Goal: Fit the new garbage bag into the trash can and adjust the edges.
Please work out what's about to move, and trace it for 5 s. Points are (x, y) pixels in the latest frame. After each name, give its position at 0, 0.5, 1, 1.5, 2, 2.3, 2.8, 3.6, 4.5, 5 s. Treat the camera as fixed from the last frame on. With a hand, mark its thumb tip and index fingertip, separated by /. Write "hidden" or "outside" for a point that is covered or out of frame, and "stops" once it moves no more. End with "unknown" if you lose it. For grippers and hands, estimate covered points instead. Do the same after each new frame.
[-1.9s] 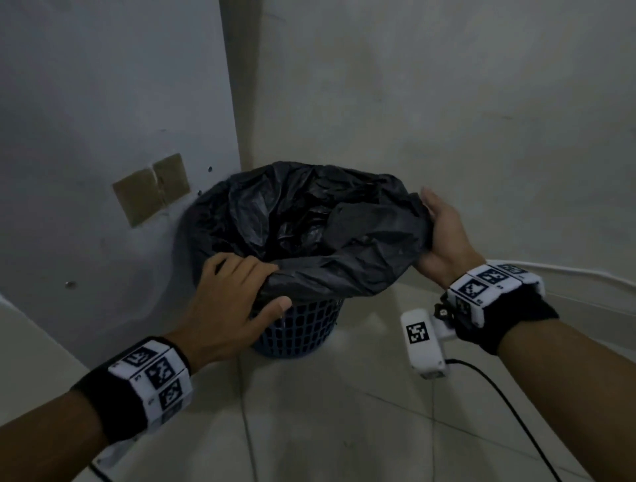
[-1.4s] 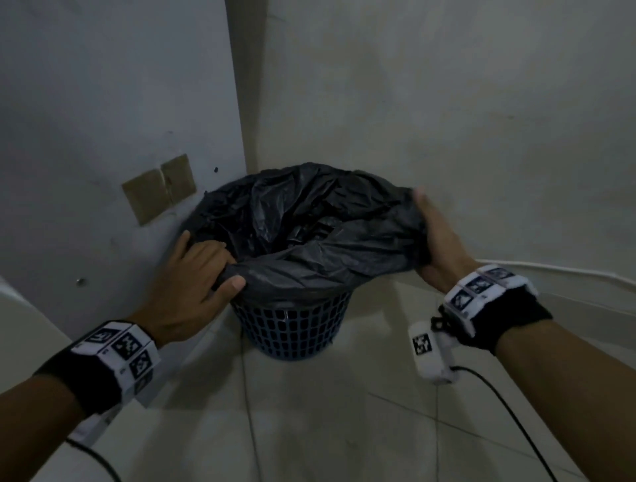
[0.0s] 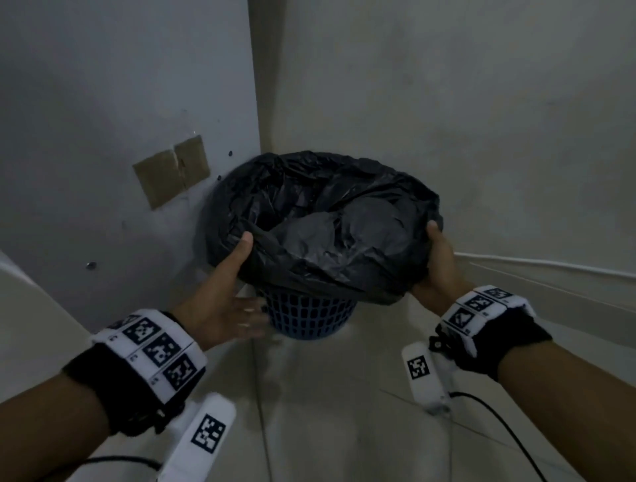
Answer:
black garbage bag: (326, 225) (311, 234) (308, 239) (309, 237) (310, 229) (311, 230) (311, 237) (321, 253) (319, 238) (320, 237)
blue mesh trash can: (310, 293) (310, 293) (310, 293) (310, 293) hidden hidden hidden (319, 273) (318, 253) (318, 253)
left hand: (254, 237)/(261, 272) (260, 259)/(283, 254) (273, 289)/(292, 281) (290, 331)/(282, 330) (292, 323)/(283, 346) (286, 333)/(275, 345) (313, 327)/(305, 343) (295, 265)/(282, 260) (301, 258)/(283, 243) (304, 264)/(295, 230)
right hand: (421, 215)/(418, 228) (395, 233)/(369, 256) (362, 303)/(359, 289) (347, 296)/(365, 277) (339, 314)/(358, 304) (337, 336)/(347, 330) (378, 287)/(365, 305) (415, 254)/(393, 271) (366, 310)/(365, 315) (365, 331)/(366, 333)

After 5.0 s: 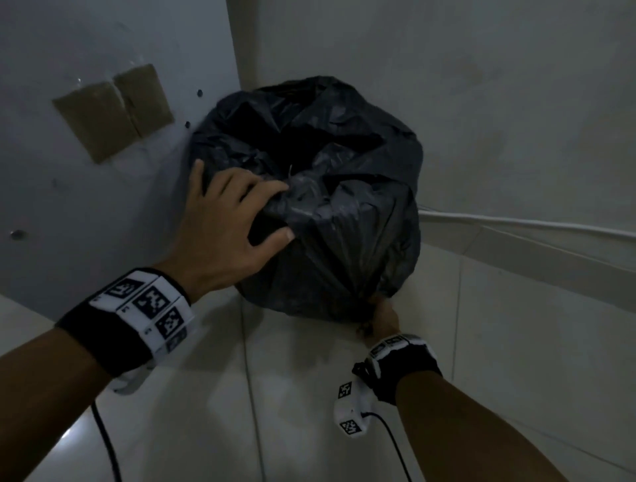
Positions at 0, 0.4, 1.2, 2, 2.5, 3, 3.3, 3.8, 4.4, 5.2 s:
black garbage bag: (313, 197) (310, 200) (311, 202) (315, 222) (314, 214) (305, 210) (306, 211) (301, 236) (300, 228) (296, 217)
blue mesh trash can: (308, 217) (307, 215) (305, 216) (315, 237) (312, 228) (302, 226) (304, 228) (299, 246) (296, 243) (296, 231)
left hand: (289, 231)/(280, 189) (272, 221)/(259, 200) (258, 232)/(248, 182) (256, 210)/(252, 194) (312, 235)/(293, 200) (315, 250)/(304, 188) (319, 230)/(316, 200) (249, 183)/(244, 188) (263, 227)/(259, 225) (295, 254)/(275, 229)
right hand: (364, 302)/(365, 305) (364, 298)/(356, 294) (354, 304)/(362, 329) (420, 271)/(393, 285) (403, 278)/(366, 278) (349, 301)/(352, 313) (359, 294)/(376, 299) (396, 271)/(387, 290) (411, 266)/(364, 268) (362, 275)/(348, 307)

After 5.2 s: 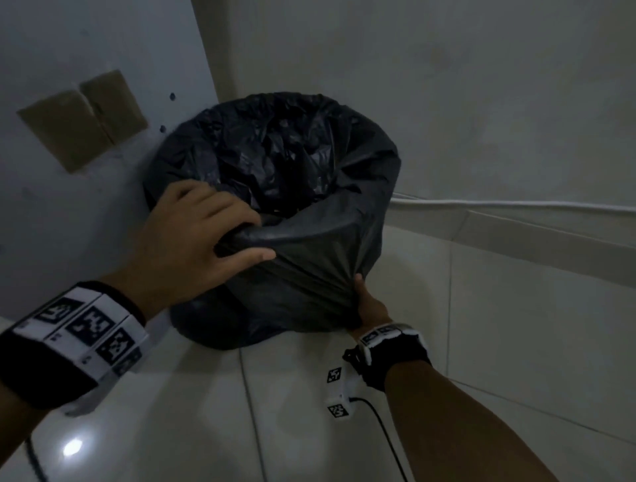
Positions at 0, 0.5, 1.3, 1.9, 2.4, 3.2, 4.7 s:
black garbage bag: (278, 214) (279, 218) (279, 219) (278, 224) (279, 231) (288, 246) (340, 235)
blue mesh trash can: (276, 227) (281, 232) (277, 232) (275, 234) (276, 243) (288, 252) (339, 243)
left hand: (273, 248)/(254, 225) (276, 243)/(271, 221) (251, 244)/(214, 234) (243, 242)/(213, 235) (206, 225)/(185, 187) (137, 174)/(180, 189) (218, 198)/(227, 207)
right hand: (350, 267)/(341, 300) (351, 284)/(346, 299) (340, 290)/(343, 303) (342, 273)/(343, 285) (349, 297)/(370, 300) (428, 187)/(417, 185) (327, 301)/(327, 245)

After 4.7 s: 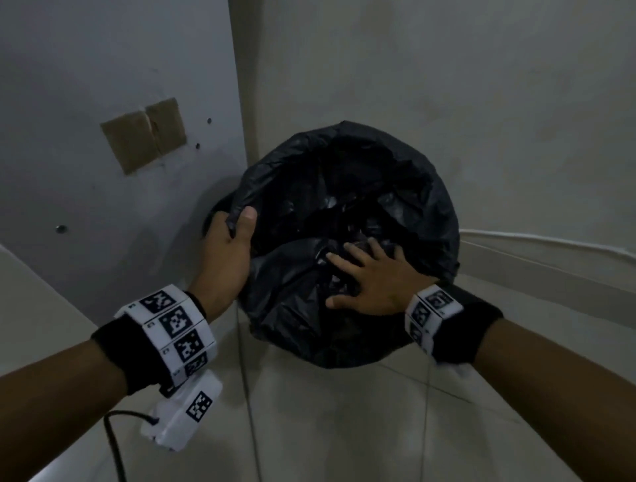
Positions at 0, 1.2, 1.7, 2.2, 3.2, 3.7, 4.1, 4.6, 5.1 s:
black garbage bag: (343, 244) (354, 261) (380, 297) (371, 286) (389, 309) (360, 278) (365, 288) (331, 238) (320, 228)
blue mesh trash can: (343, 248) (351, 269) (378, 299) (366, 290) (378, 310) (359, 282) (364, 290) (329, 243) (320, 239)
left hand: (250, 204)/(254, 212) (269, 219)/(268, 231) (292, 202)/(284, 230) (276, 183)/(265, 217) (302, 194)/(275, 222) (299, 183)/(269, 210) (309, 195)/(285, 219) (245, 149)/(248, 182) (240, 158)/(238, 179)
right hand: (328, 299)/(329, 254) (311, 278)/(333, 250) unknown

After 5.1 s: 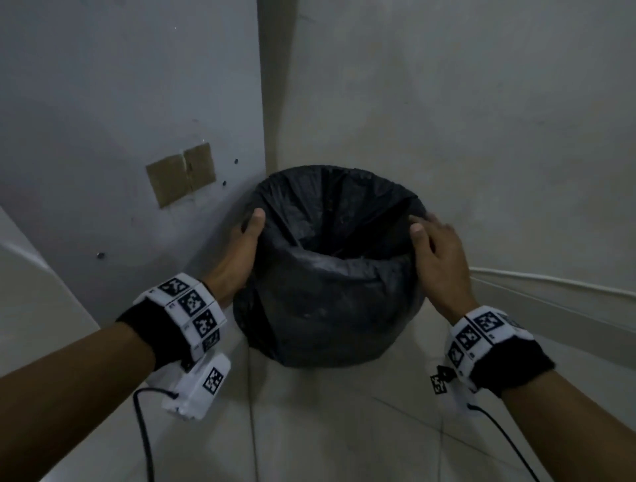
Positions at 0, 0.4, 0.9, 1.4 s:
black garbage bag: (333, 263) (329, 260) (325, 261) (313, 241)
blue mesh trash can: (333, 273) (329, 273) (325, 271) (313, 250)
left hand: (263, 198)/(259, 215) (288, 219)/(270, 227) (281, 214)/(245, 205) (259, 201)/(243, 208)
right hand: (414, 225)/(406, 218) (401, 228)/(397, 236) (386, 225)/(425, 223) (365, 216)/(405, 207)

